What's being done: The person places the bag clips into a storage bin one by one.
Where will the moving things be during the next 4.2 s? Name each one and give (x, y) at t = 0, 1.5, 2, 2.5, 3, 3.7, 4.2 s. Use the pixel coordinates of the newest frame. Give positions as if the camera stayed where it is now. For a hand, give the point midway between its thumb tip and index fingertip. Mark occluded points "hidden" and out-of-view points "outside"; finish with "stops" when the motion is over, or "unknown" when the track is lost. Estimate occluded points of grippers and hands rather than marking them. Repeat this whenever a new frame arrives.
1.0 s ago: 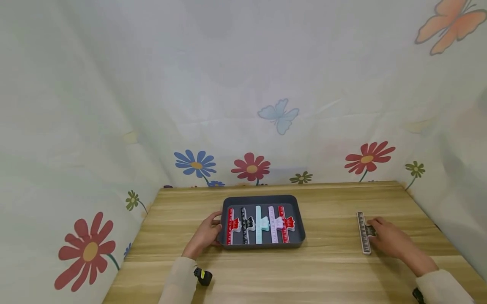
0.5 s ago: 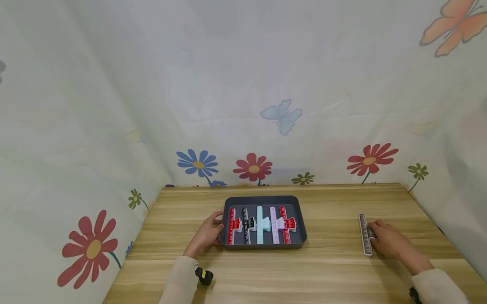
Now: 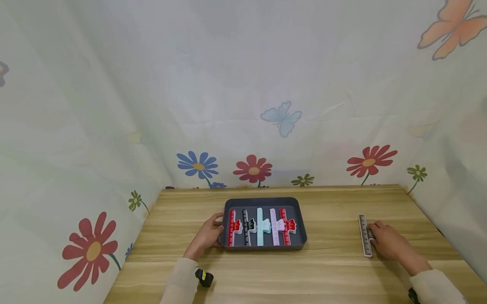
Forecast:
translucent gray bag clip: (367, 235) (335, 224) (321, 218) (302, 217) (284, 217) (266, 221) (260, 225)
right hand: (361, 230) (331, 221) (317, 215) (298, 213) (281, 211) (263, 219) (257, 222)

